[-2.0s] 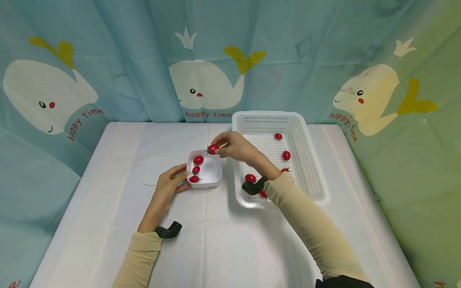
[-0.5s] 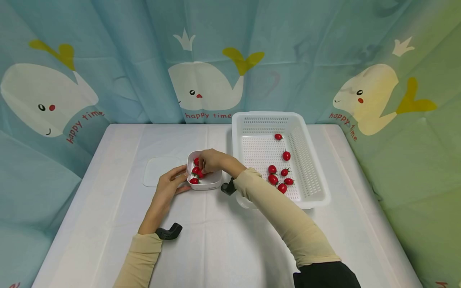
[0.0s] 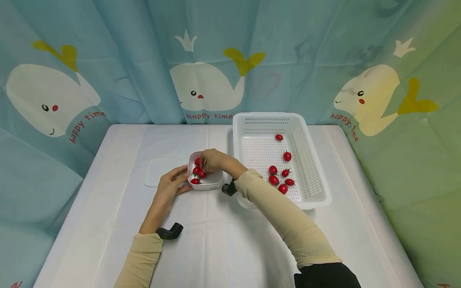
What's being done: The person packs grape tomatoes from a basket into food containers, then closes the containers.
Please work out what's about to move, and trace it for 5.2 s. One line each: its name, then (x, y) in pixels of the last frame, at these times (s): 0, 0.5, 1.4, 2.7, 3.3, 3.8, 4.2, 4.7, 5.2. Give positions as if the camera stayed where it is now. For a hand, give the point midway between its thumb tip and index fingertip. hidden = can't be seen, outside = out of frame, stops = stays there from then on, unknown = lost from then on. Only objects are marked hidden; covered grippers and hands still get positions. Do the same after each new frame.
red grape tomato: (202, 174) (204, 173) (210, 180) stops
red grape tomato: (251, 179) (251, 179) (251, 179) (251, 179) (251, 179) (251, 177) (251, 169) (239, 162) (223, 158)
right hand: (203, 171) (203, 168) (219, 158) (252, 179) (253, 184) (252, 180) (251, 172) (239, 165) (223, 161)

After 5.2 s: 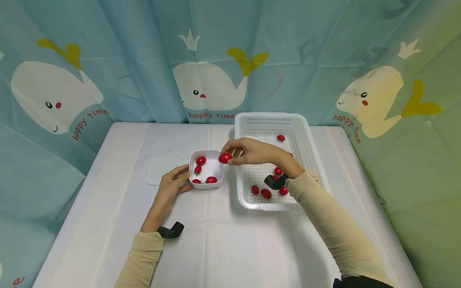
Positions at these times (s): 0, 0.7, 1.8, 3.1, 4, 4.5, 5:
red grape tomato: (225, 158) (209, 161) (200, 173) stops
right hand: (225, 161) (209, 163) (203, 174) (204, 171) (218, 144) (241, 130) (264, 130)

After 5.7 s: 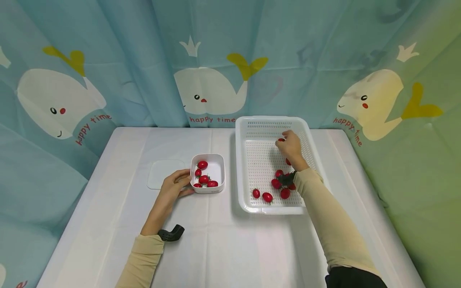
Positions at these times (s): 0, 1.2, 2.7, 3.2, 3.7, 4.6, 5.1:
small red grape tomato: (281, 140) (275, 146) (244, 139) (224, 144) (209, 155) (199, 172) (198, 176)
right hand: (282, 138) (276, 146) (244, 139) (224, 145) (209, 155) (200, 172) (197, 175)

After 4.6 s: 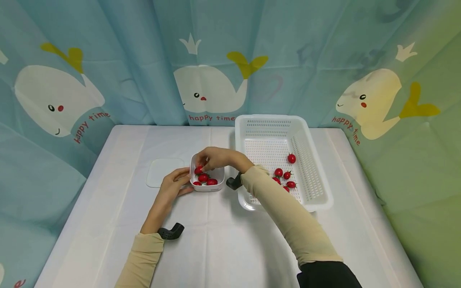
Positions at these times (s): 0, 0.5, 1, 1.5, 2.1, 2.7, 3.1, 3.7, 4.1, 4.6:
right hand: (199, 171) (197, 174) (198, 172) (198, 169) (207, 161) (229, 162) (242, 167) (250, 182) (253, 192) (257, 196)

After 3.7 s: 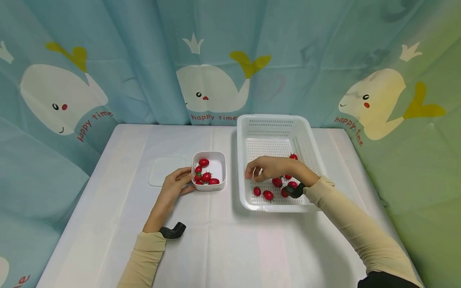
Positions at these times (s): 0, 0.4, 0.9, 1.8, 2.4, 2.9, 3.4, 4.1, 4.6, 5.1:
red grape tomato: (257, 191) (257, 191) (260, 195) (261, 200) (261, 200) (259, 201) (260, 200) (256, 182) (244, 167) (221, 160)
right hand: (252, 181) (254, 192) (258, 196) (261, 200) (262, 201) (261, 202) (261, 202) (256, 183) (245, 167) (221, 159)

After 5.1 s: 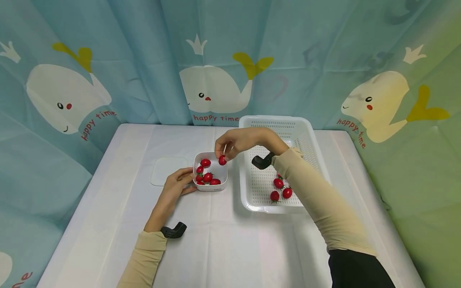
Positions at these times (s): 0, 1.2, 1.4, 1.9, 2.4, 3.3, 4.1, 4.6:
red grape tomato: (223, 160) (204, 172) (204, 171) (208, 169) stops
right hand: (223, 159) (202, 170) (203, 170) (204, 166) (210, 163) (245, 160) (267, 162) (276, 168)

